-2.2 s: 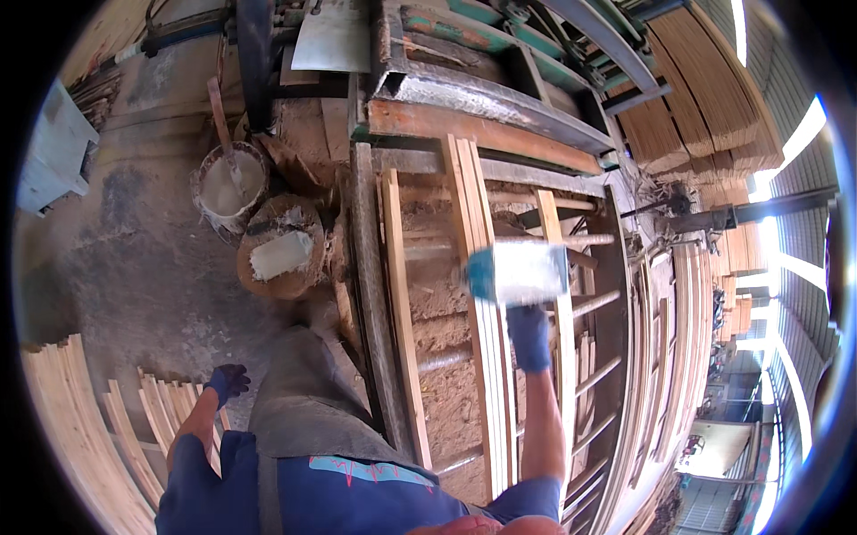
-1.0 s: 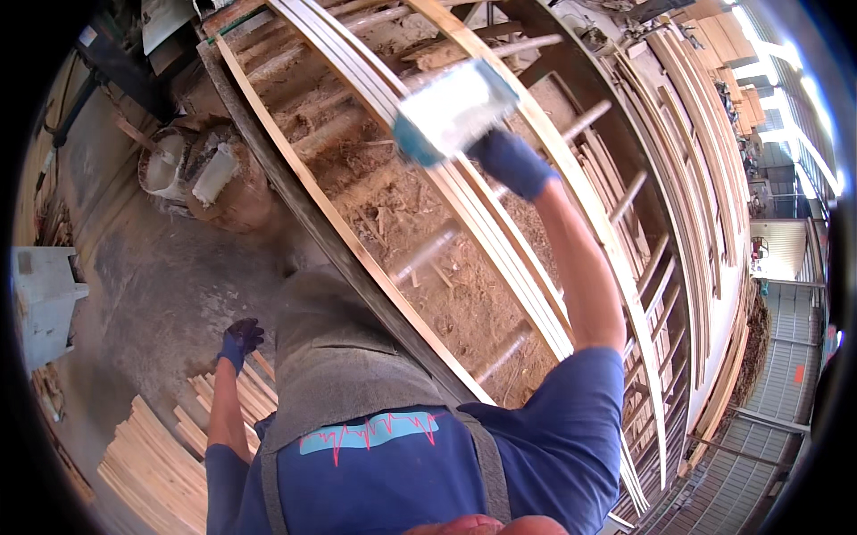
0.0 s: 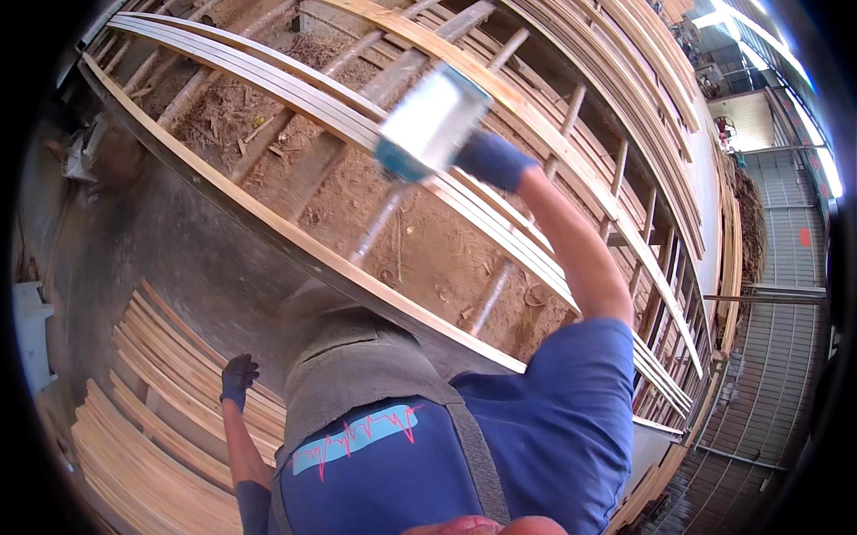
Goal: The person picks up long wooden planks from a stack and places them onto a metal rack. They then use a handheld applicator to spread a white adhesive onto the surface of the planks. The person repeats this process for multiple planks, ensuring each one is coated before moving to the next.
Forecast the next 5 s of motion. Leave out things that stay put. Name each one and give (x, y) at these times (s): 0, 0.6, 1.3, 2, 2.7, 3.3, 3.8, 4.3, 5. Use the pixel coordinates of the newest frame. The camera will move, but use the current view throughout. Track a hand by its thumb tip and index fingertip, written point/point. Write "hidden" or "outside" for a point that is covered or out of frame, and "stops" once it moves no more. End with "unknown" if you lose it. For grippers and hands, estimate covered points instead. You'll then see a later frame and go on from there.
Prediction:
blue glue applicator box with handle: (433, 123) (580, 261) (660, 352) (680, 383) (680, 383) (685, 396) (688, 401) (692, 406) (690, 397)
bunch of white glue-coated planks: (475, 203) (475, 203) (475, 203) (475, 203) (475, 203) (654, 367) (645, 369) stops
left hand: (245, 357)/(248, 355) (396, 453)/(396, 451) (508, 476)/(506, 474) (574, 465)/(569, 463) (683, 425)/(680, 419) (679, 403)/(676, 401) (678, 441)/(675, 437) (649, 450)/(645, 447) (640, 455)/(637, 455)
right hand: (447, 158)/(444, 146) (585, 286)/(582, 271) (659, 364)/(657, 355) (679, 390)/(680, 382) (676, 389)/(676, 385) (682, 400)/(681, 395) (687, 405)/(686, 403) (693, 411)/(693, 410) (689, 401)/(690, 397)

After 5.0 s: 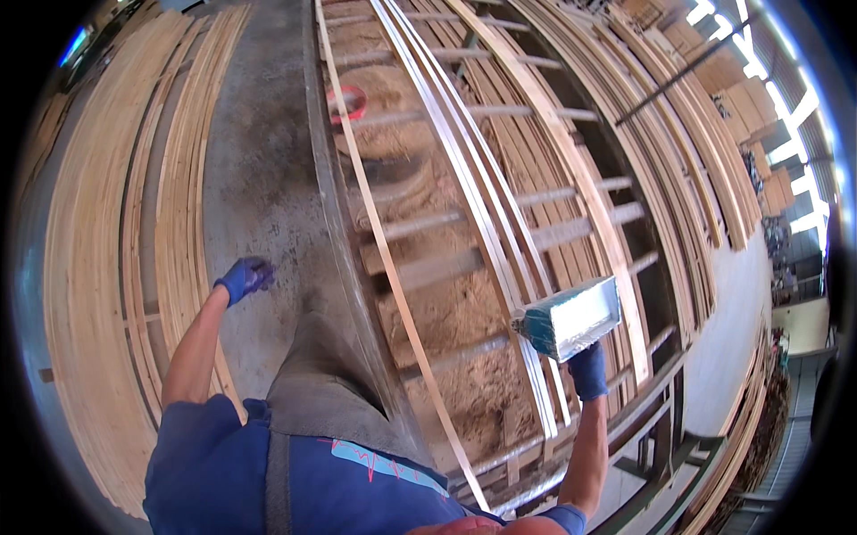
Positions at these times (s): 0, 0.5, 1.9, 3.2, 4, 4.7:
blue glue applicator box with handle: (570, 318) (477, 99) outside outside outside outside
left hand: (269, 266)/(271, 272) (215, 238)/(218, 244) (238, 34)/(241, 37) outside outside outside
right hand: (566, 345)/(572, 333) (488, 128)/(490, 134) outside outside outside outside

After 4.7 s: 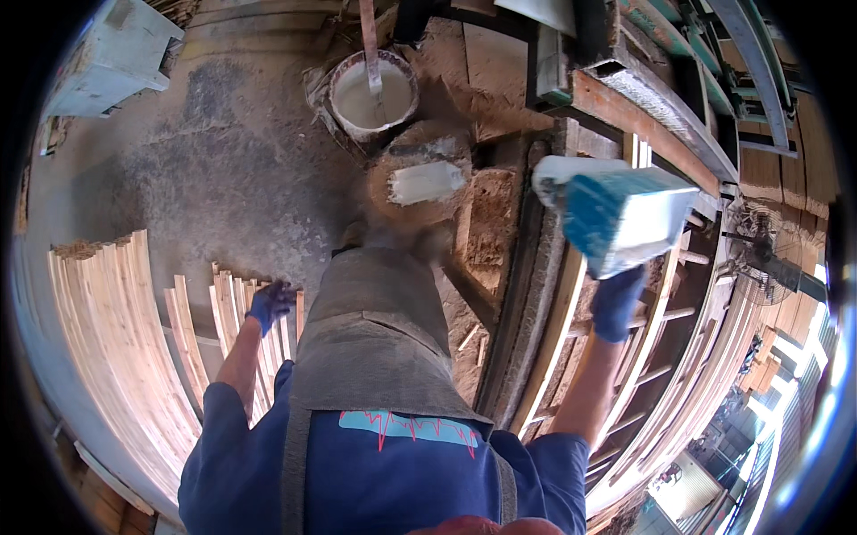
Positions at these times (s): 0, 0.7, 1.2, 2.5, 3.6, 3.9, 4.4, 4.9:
blue glue applicator box with handle: (623, 214) (437, 186) (442, 206) (442, 206) (442, 206) (442, 206) hidden hidden
bunch of white glue-coated planks: (589, 328) (589, 328) (589, 328) (531, 488) (621, 399) hidden hidden hidden
left hand: (280, 281)/(290, 285) (249, 356)/(254, 360) (281, 232)/(287, 229) (592, 304)/(618, 311) (434, 381)/(435, 357) (267, 324)/(260, 315) (244, 349)/(254, 345) (171, 313)/(178, 304)
right hand: (620, 252)/(628, 231) (432, 209)/(438, 211) (436, 317)/(438, 311) (527, 478)/(538, 466) (533, 406)/(529, 391) (389, 284)/(388, 287) (161, 164)/(165, 161) (64, 353)/(67, 352)

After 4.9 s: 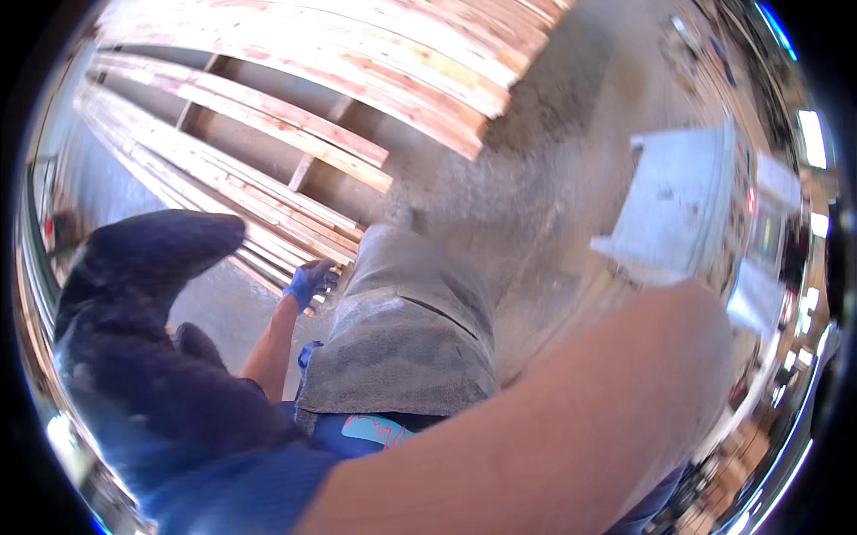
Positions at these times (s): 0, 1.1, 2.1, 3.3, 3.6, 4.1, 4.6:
bundle of bare wooden planks: hidden (376, 34) (376, 34) (398, 40) (390, 54) (357, 7) (274, 68)
left hand: (329, 262)/(335, 268) (481, 108)/(464, 101) (460, 100)/(443, 118) (498, 114)/(491, 126) (499, 135)/(497, 146) (483, 126)/(502, 130) (399, 153)/(414, 139)
right hand: (326, 352)/(325, 341) (550, 99)/(537, 115) (527, 119)/(520, 128) (517, 124)/(511, 130) (510, 131)/(503, 137) (535, 125)/(535, 137) (472, 150)/(463, 172)

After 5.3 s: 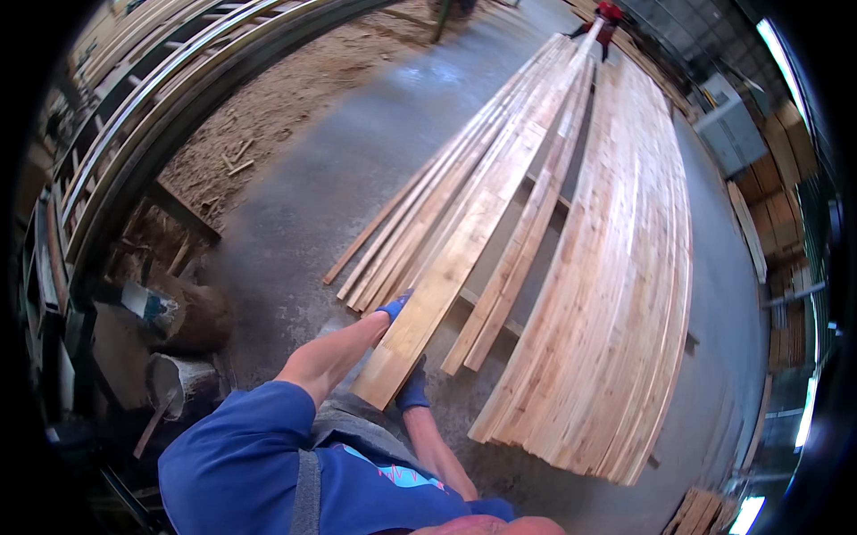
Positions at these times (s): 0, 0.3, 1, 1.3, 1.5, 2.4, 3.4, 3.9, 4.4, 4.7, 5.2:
bundle of bare wooden planks: (495, 187) (450, 133) (360, 69) (338, 75) (303, 62) (213, 80) (181, 138) (177, 162) (149, 177) (156, 187) (178, 133)
left hand: (419, 285)/(430, 296) (363, 221)/(373, 234) (190, 166)/(197, 178) (200, 146)/(206, 157) (182, 132)/(185, 144) (120, 136)/(118, 155) (143, 129)/(127, 135) (88, 251)/(79, 258) (57, 291)/(61, 295) (58, 294)/(62, 295) (71, 240)/(67, 254)
right hand: (421, 350)/(405, 343) (361, 294)/(346, 295) (326, 114)/(311, 126) (295, 93)/(289, 98) (242, 108)/(241, 110) (158, 66)/(158, 58) (160, 87)/(165, 88) (150, 101)/(159, 96) (146, 126)/(146, 133) (162, 137)/(165, 142) (141, 112)/(154, 110)

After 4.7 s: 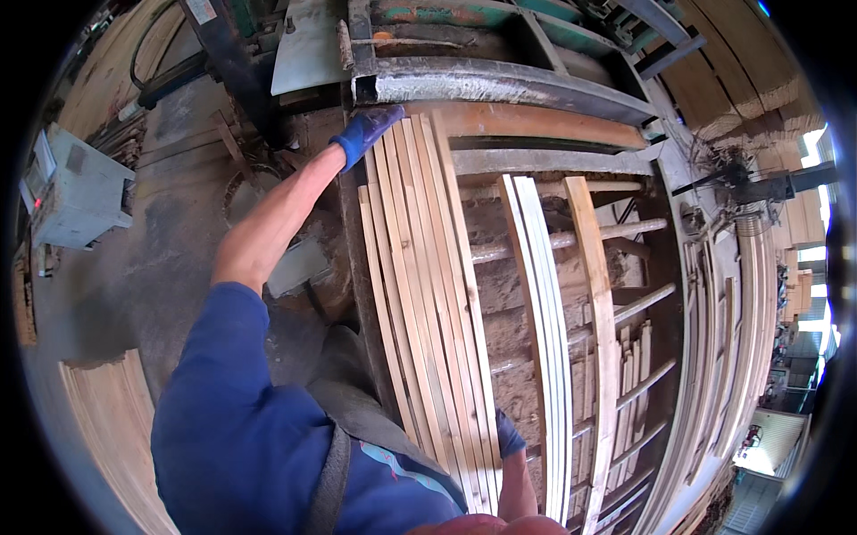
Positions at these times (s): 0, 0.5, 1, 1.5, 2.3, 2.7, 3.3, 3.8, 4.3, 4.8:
bundle of bare wooden planks: (449, 354) (484, 446) outside outside (493, 533) outside (485, 527) (488, 534) (467, 466) (461, 443)
long thin wooden plank: hidden hidden (520, 523) (515, 522) (527, 498) (532, 493) (528, 495) (527, 497) hidden hidden
left hand: (398, 111)/(404, 115) (443, 203)/(441, 172) (489, 364)/(517, 350) (478, 359)/(500, 344) (503, 325)/(516, 324) (507, 323)/(513, 318) (501, 322)/(510, 317) (497, 359)/(496, 347) (432, 439)/(469, 406) (409, 436)/(426, 412)
right hand: (482, 416)/(477, 410) (513, 446)/(504, 451) (500, 441)/(496, 446) (488, 445)/(489, 440) (470, 454)/(465, 437) (477, 450)/(513, 429) (481, 438)/(497, 437) (503, 465)/(507, 466) stops

